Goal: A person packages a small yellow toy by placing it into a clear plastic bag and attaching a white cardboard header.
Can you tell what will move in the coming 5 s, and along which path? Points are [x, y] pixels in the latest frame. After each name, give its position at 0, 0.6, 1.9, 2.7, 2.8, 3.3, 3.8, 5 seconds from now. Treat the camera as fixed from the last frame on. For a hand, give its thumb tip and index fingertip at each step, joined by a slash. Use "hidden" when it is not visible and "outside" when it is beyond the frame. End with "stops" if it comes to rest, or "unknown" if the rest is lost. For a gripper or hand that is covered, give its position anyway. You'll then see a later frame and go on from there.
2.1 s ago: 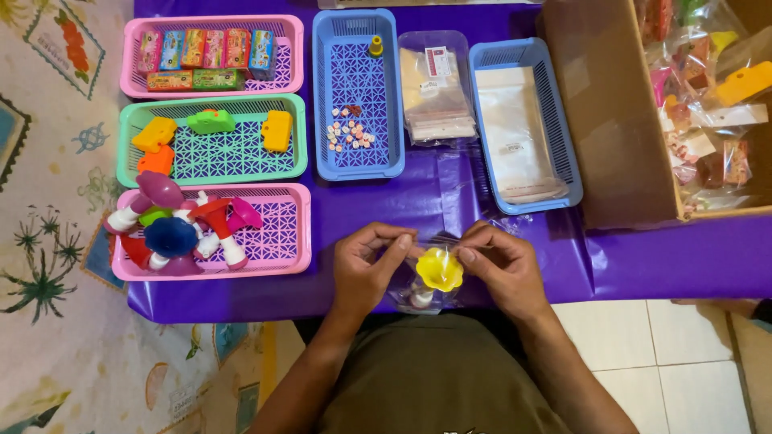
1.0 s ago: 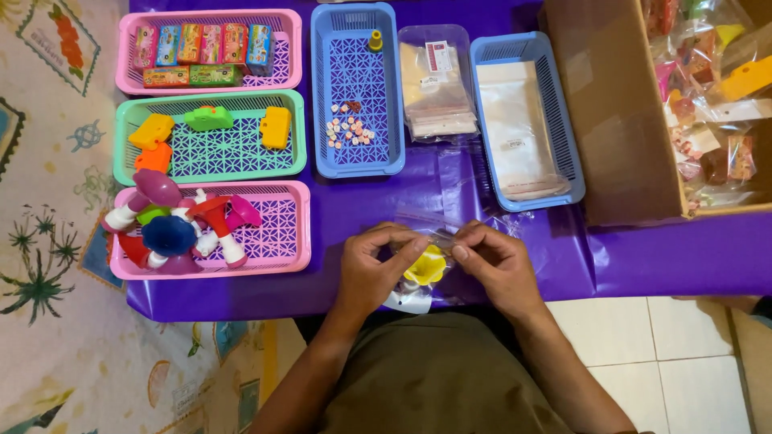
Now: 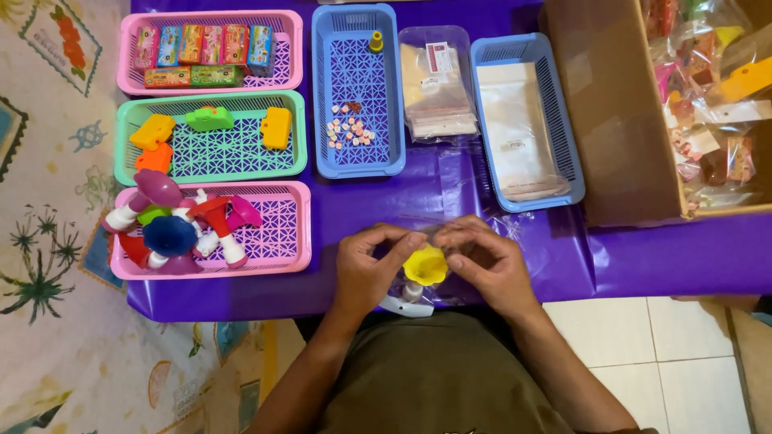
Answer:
clear plastic bag with white header and yellow toy trumpet inside: [422, 271] [419, 267] [415, 267] [418, 273] [417, 274] [425, 280] [431, 279] [413, 259]
left hand: [420, 235]/[421, 238] [414, 233]/[414, 234] [402, 232]/[402, 225] [415, 237]/[413, 223] [415, 239]/[415, 224] [423, 244]/[429, 229] [429, 243]/[433, 227] [398, 217]/[399, 204]
right hand: [444, 256]/[439, 241] [449, 242]/[445, 248] [448, 245]/[451, 254] [420, 234]/[411, 224] [421, 231]/[413, 225] [434, 228]/[428, 229] [449, 226]/[449, 226] [548, 214]/[544, 210]

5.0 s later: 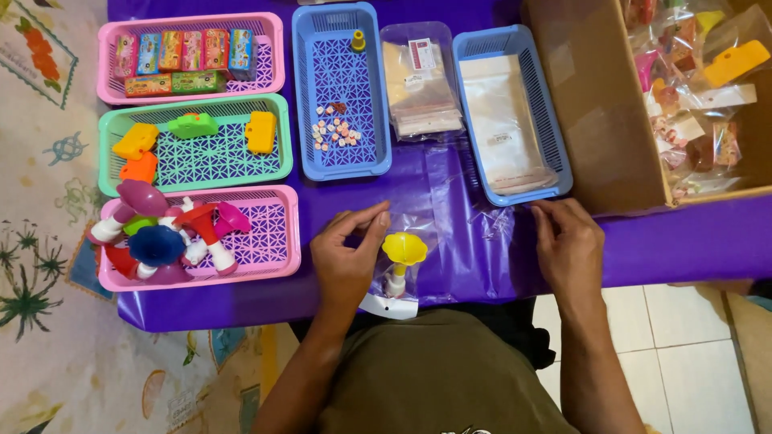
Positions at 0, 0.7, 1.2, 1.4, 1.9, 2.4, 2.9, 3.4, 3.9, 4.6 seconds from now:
left hand: [385, 217]/[385, 204] [384, 225]/[385, 210] [403, 245]/[385, 200] [403, 242]/[403, 230] [399, 236]/[401, 229] [393, 235]/[395, 221] [382, 234]/[382, 216] [383, 233]/[384, 215] [375, 228]/[388, 219] [377, 229]/[391, 224]
right hand: [537, 207]/[533, 203] [429, 249]/[428, 232] [429, 241]/[428, 238] [428, 238]/[422, 234] [426, 237]/[425, 222] [428, 232]/[427, 227] [431, 229]/[429, 214] [431, 226]/[425, 212] [436, 227]/[425, 221] [438, 231]/[428, 226]

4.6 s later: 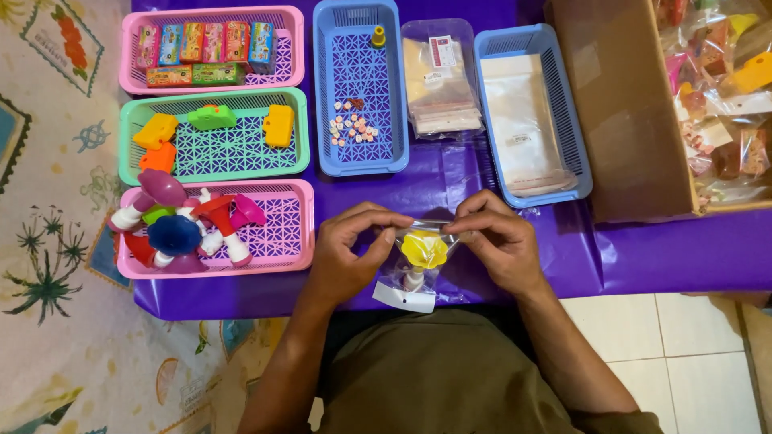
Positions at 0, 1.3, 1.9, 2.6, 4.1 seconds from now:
clear plastic bag with white header and yellow toy trumpet inside: [420, 258] [422, 261] [421, 260] [429, 260] [432, 271]
left hand: [395, 228]/[410, 223] [414, 234]/[412, 201] [409, 234]/[410, 202] [416, 236]/[418, 234] [441, 263]/[443, 244]
right hand: [456, 231]/[446, 226] [446, 243]/[451, 219] [449, 242]/[454, 224] [467, 240]/[467, 222] [453, 248]/[455, 236]

